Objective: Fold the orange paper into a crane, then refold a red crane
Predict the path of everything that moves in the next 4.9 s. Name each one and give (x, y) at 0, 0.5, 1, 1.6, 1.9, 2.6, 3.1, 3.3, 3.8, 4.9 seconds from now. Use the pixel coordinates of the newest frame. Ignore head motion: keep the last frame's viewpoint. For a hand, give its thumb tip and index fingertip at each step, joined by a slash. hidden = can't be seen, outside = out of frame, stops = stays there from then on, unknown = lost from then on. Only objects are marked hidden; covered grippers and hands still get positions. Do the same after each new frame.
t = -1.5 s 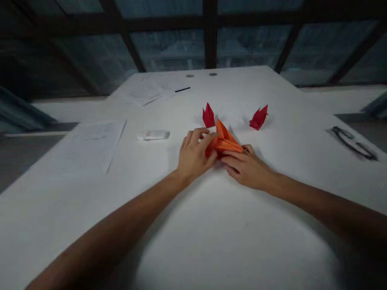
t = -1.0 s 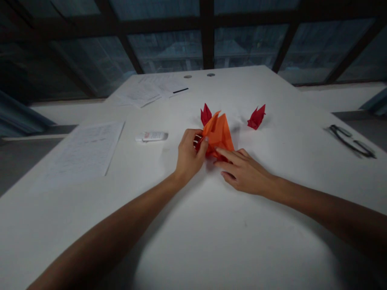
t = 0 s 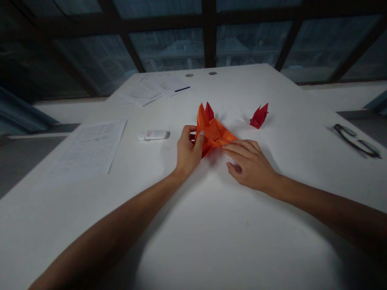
orange origami paper: (213, 135) (220, 147) (221, 144) (220, 144) (224, 143) (224, 132) (224, 135) (225, 138) (231, 133) (216, 133)
left hand: (202, 132)/(200, 132) (215, 142)/(216, 137) (210, 148)/(214, 139) (208, 138)/(209, 139) (203, 133)/(202, 134) (199, 134)/(196, 130) (201, 135)/(194, 129) (199, 134)/(197, 129) (198, 138)/(207, 132) (198, 132)/(188, 123)
right hand: (231, 162)/(221, 153) (232, 160)/(223, 163) (231, 159)/(225, 161) (229, 165)/(220, 165) (238, 140)/(243, 128) (241, 133)/(243, 125) (243, 133)/(251, 115) (245, 131)/(254, 112) (252, 127)/(266, 109) (236, 144)/(235, 139)

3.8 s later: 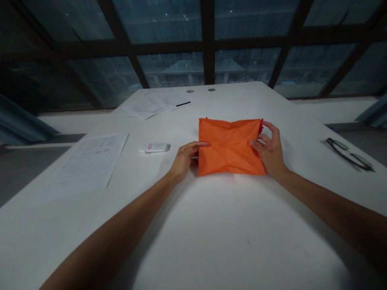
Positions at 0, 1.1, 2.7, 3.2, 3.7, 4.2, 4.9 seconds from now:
orange origami paper: (230, 147) (216, 147) (218, 139) (220, 144) (219, 146) (218, 152) (228, 167)
left hand: (198, 151)/(208, 145) (199, 146)/(190, 137) (201, 145)/(195, 143) (202, 145)/(199, 145) (206, 147)/(199, 137) (206, 146)/(197, 142) (222, 162)/(219, 158)
right hand: (250, 142)/(263, 125) (235, 157)/(234, 153) (238, 147)/(243, 156) (241, 147)/(243, 141) (238, 150)/(241, 135) (239, 151)/(238, 143) (229, 164)/(224, 159)

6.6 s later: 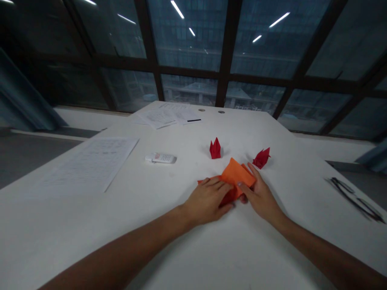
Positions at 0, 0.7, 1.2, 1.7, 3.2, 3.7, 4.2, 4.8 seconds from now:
orange origami paper: (233, 179) (227, 178) (220, 178) (216, 177) (217, 179) (222, 172) (227, 172) (235, 184)
left hand: (231, 205)/(232, 193) (224, 195)/(226, 189) (230, 201)/(221, 195) (220, 186)/(226, 183) (206, 165)/(207, 164) (214, 178)/(218, 173) (223, 184)/(224, 174) (223, 187)/(227, 179)
right hand: (238, 182)/(246, 164) (249, 186)/(239, 177) (239, 185)/(237, 189) (236, 193)/(228, 190) (239, 193)/(227, 183) (237, 192)/(230, 191) (240, 184)/(241, 172) (235, 187)/(234, 190)

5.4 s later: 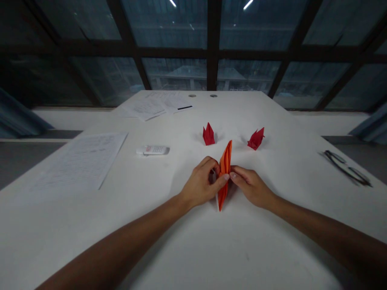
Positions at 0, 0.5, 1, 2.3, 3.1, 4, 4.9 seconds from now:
left hand: (227, 176)/(219, 177) (222, 174)/(223, 178) (222, 175)/(222, 179) (208, 167)/(209, 170) (207, 172)/(219, 164) (204, 169)/(214, 166) (214, 173)/(216, 165)
right hand: (229, 174)/(222, 177) (226, 177)/(227, 163) (228, 175)/(230, 168) (240, 167)/(236, 163) (238, 171)/(233, 171) (233, 178)/(231, 181) (234, 180)/(232, 181)

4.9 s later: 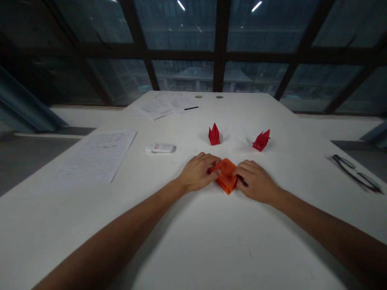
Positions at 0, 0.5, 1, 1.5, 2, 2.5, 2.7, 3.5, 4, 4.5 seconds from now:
orange origami paper: (226, 175) (230, 182) (227, 188) (232, 187) (223, 165) (224, 164) (223, 163) (222, 165) (223, 167) (224, 170)
left hand: (218, 172)/(221, 164) (221, 179)/(225, 163) (225, 173)/(225, 164) (228, 173)/(228, 168) (217, 156)/(219, 150) (217, 161)/(221, 155) (215, 159)/(217, 155) (219, 162)/(219, 156) (220, 163)/(219, 156) (225, 167)/(224, 157)
right hand: (238, 179)/(236, 181) (238, 167)/(234, 163) (234, 172)/(231, 172) (237, 168)/(236, 172) (236, 170)/(233, 154) (240, 164)/(232, 155) (241, 165)/(231, 157) (241, 170)/(233, 163) (241, 171)/(235, 170) (238, 168)/(235, 168)

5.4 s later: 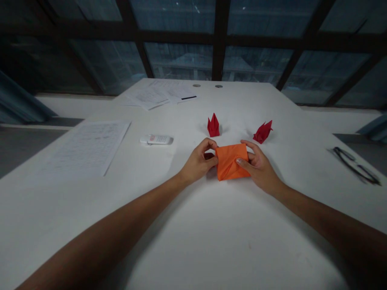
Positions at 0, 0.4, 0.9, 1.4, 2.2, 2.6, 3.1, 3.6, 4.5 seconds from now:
orange origami paper: (232, 162) (232, 162) (231, 164) (230, 164) (231, 168) stops
left hand: (222, 159)/(216, 151) (218, 155)/(220, 155) (226, 159)/(221, 162) (225, 163)/(226, 148) (225, 165)/(230, 154) (226, 162)/(226, 154) (227, 159)/(226, 154) (228, 162)/(227, 158) (229, 165)/(228, 152)
right hand: (237, 159)/(241, 143) (237, 159)/(240, 143) (235, 163)/(237, 146) (235, 162)/(238, 145) (238, 161)/(236, 152) (235, 164)/(237, 152) (236, 164)/(237, 159) (238, 163)/(233, 161) (237, 161)/(234, 153)

